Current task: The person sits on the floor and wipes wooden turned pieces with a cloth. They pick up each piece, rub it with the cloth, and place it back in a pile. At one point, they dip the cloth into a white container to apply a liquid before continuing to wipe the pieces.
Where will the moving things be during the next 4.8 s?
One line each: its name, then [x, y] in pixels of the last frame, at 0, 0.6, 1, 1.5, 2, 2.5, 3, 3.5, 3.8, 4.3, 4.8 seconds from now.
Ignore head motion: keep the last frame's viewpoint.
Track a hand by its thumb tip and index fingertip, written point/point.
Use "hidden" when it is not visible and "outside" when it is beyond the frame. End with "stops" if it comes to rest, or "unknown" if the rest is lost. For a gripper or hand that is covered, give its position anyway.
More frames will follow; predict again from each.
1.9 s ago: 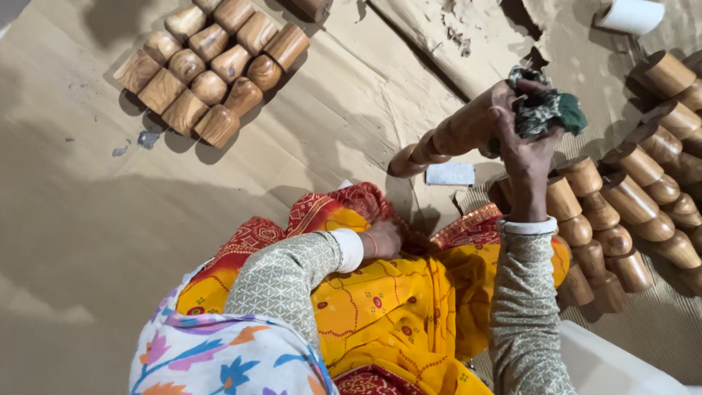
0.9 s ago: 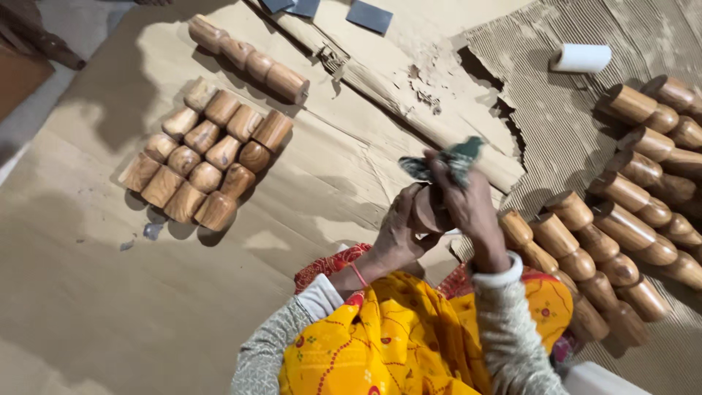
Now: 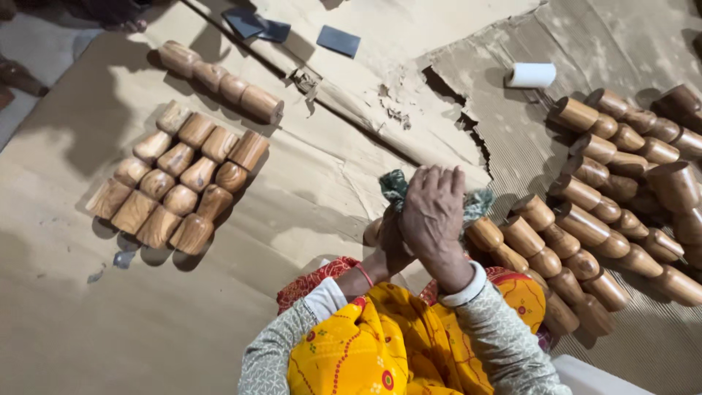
green patterned cloth: [433, 195] [497, 239] [419, 173] [361, 230] [340, 183] [329, 194] [357, 233] [329, 231] [312, 198] [352, 222] [384, 232]
turned wooden leg: [400, 228] [410, 213] [397, 221] [332, 227] [342, 232] [348, 246] [330, 241] [318, 257] [315, 248] [334, 251] [359, 222]
left hand: [428, 237]/[420, 205] [425, 234]/[396, 189] [410, 245]/[383, 195] [314, 199]/[313, 199] [333, 203]/[333, 202] [349, 223]/[350, 222] [323, 202]/[304, 191] [275, 222]/[278, 225] [262, 209]/[267, 207] [318, 217]/[320, 213] [353, 193]/[347, 183]
right hand: [417, 194]/[425, 166] [472, 236]/[493, 200] [410, 179]/[393, 178] [352, 227]/[351, 210] [335, 213]/[328, 193] [347, 219]/[329, 214] [334, 237]/[333, 216] [333, 242]/[313, 238] [306, 230]/[310, 220] [351, 264]/[331, 241] [353, 234]/[370, 211]

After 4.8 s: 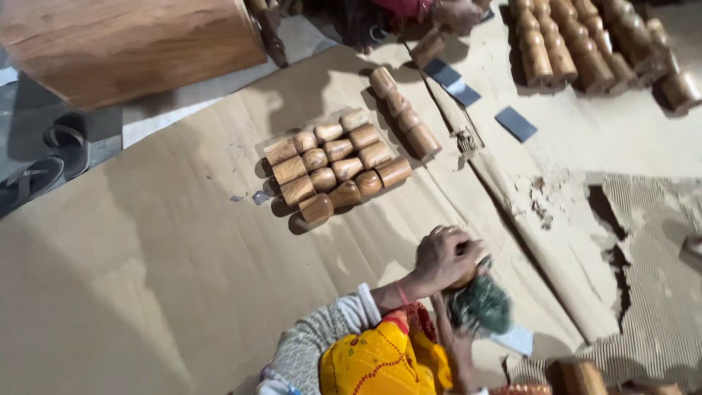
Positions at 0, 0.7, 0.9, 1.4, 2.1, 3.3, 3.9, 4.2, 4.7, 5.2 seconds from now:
green patterned cloth: [480, 305] [510, 345] [507, 377] [520, 360] [504, 354] [517, 302] [479, 298] [499, 328] [513, 323] [610, 271]
turned wooden leg: [466, 280] [460, 320] [480, 342] [487, 359] [466, 344] [484, 329] [461, 305] [472, 297] [456, 305] [506, 289]
left hand: [481, 250]/[480, 239] [477, 274]/[462, 284] [505, 299]/[484, 308] [521, 335]/[510, 335] [470, 338]/[467, 330] [506, 308]/[494, 306] [461, 272]/[459, 285] [459, 246]/[456, 261] [434, 264]/[430, 263] [439, 312]/[458, 275]
right hand: [451, 287]/[475, 278] [470, 314]/[479, 297] [463, 295]/[467, 283] [473, 305]/[473, 299] [495, 302]/[487, 298] [483, 314]/[496, 308] [490, 298]/[483, 294] [476, 332]/[493, 323] [527, 314]/[516, 318] [591, 290]/[625, 288]

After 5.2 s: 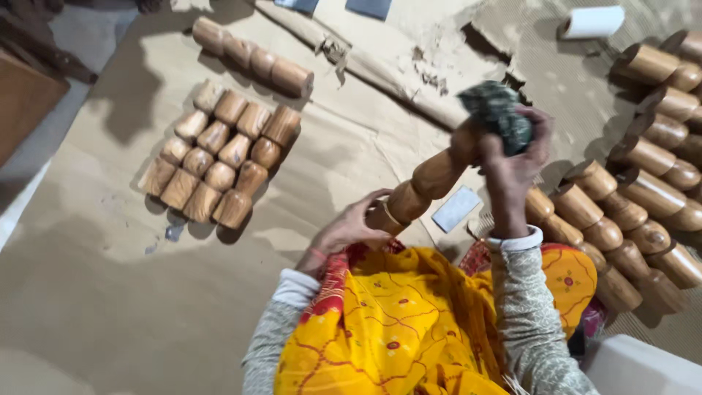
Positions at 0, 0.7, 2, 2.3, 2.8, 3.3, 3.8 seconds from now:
green patterned cloth: [499, 113] [580, 174] [474, 196] [471, 206] [468, 220] [488, 206] [686, 236]
turned wooden leg: [428, 181] [439, 184] [431, 201] [440, 211] [437, 221] [486, 190] [661, 212]
left hand: [387, 236]/[387, 192] [448, 204]/[434, 162] [455, 220]/[447, 185] [461, 230]/[450, 197] [435, 220]/[429, 183] [430, 244]/[443, 201] [403, 241]/[409, 219]
right hand: [492, 139]/[517, 120] [575, 190]/[598, 157] [433, 230]/[437, 200] [461, 171]/[460, 168] [425, 244]/[476, 203] [492, 195]/[493, 187] [668, 228]/outside

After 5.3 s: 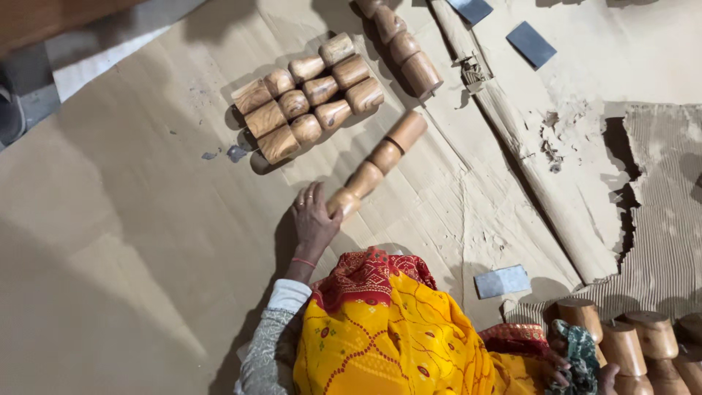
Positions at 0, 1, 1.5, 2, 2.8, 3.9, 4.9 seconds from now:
green patterned cloth: [576, 353] [524, 258] [504, 253] [484, 247] [507, 286] [474, 257] [556, 294]
turned wooden leg: [375, 168] [497, 257] [493, 294] [473, 257] [479, 265] [455, 245] [531, 289]
left hand: [343, 205]/[322, 178] [536, 287]/[534, 276] [539, 350]/[541, 328] [528, 219]/[520, 207] [551, 269]/[532, 261] [505, 212]/[480, 216] [543, 313]/[551, 259]
right hand: [647, 389]/[613, 365] [546, 278]/[524, 248] [499, 255]/[474, 247] [426, 254]/[457, 248] [474, 269]/[471, 215] [438, 262]/[454, 229] [525, 301]/[594, 265]

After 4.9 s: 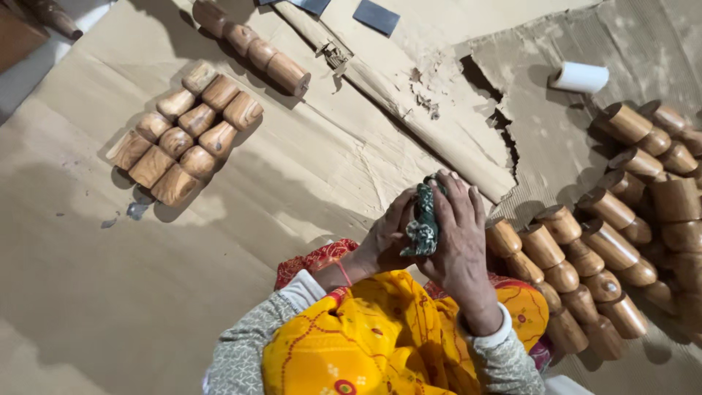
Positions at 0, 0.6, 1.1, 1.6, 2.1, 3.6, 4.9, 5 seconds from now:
green patterned cloth: [423, 219] [485, 309] [448, 291] [432, 285] [476, 269] [498, 277] [399, 237] [401, 236]
turned wooden leg: [422, 225] [414, 251] [412, 269] [404, 259] [385, 223] [413, 213] [389, 180] [381, 179]
left hand: [431, 241]/[415, 191] [420, 279]/[416, 221] [410, 294]/[411, 234] [399, 273]/[424, 255] [396, 223]/[401, 182] [439, 201]/[446, 155] [405, 136]/[382, 107] [385, 119]/[367, 102]
right hand: [406, 236]/[438, 182] [471, 302]/[476, 278] [421, 298]/[442, 258] [408, 285]/[424, 251] [481, 266]/[474, 256] [537, 259]/[513, 245] [368, 239]/[402, 206] [367, 245]/[389, 215]

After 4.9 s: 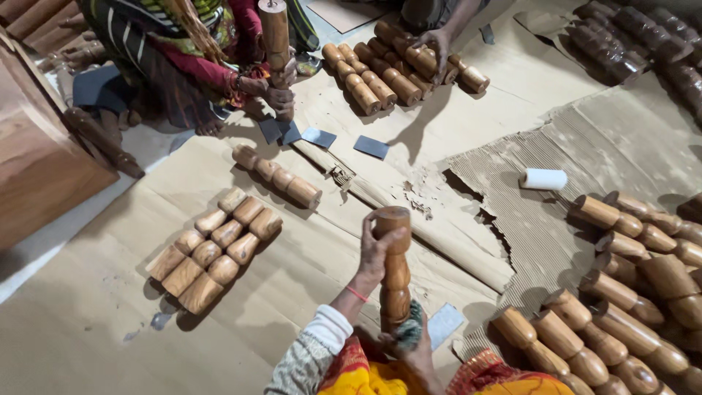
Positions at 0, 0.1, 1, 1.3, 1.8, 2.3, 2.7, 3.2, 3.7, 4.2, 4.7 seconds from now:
green patterned cloth: [409, 327] [411, 326] [401, 168] [396, 154] [404, 180] [446, 281] [415, 286] [469, 357] [495, 376] [498, 354] [460, 311]
turned wooden leg: [394, 272] [386, 272] [396, 111] [392, 107] hidden hidden hidden hidden hidden hidden hidden
turned wooden leg: [233, 258] [233, 258] [233, 258] [233, 258] [230, 252] [232, 257] [270, 289] [270, 289] [315, 320] [373, 309] [398, 311]
turned wooden leg: [217, 244] [217, 244] [217, 244] [217, 244] [214, 239] [218, 246] [251, 271] [293, 302] stops
turned wooden leg: [201, 232] [201, 232] [201, 232] [201, 232] [201, 232] [197, 234] [232, 256] [271, 289] stops
left hand: [402, 232]/[382, 212] [384, 221]/[369, 209] [314, 295]/[312, 296] [299, 305]/[298, 302] [227, 238]/[204, 227] [200, 217]/[189, 219] [232, 241]/[214, 233] [272, 300]/[254, 283] [354, 304]/[329, 265] [377, 336]/[373, 285] [403, 330]/[395, 286]
right hand: [380, 330]/[409, 296] [380, 337]/[398, 306] [388, 147]/[390, 152] [386, 131]/[388, 136] [396, 170]/[391, 174] [429, 267]/[420, 271] [404, 276]/[398, 281] [472, 342]/[458, 338] [546, 371]/[494, 342] [499, 341]/[500, 316] [451, 305]/[458, 279]

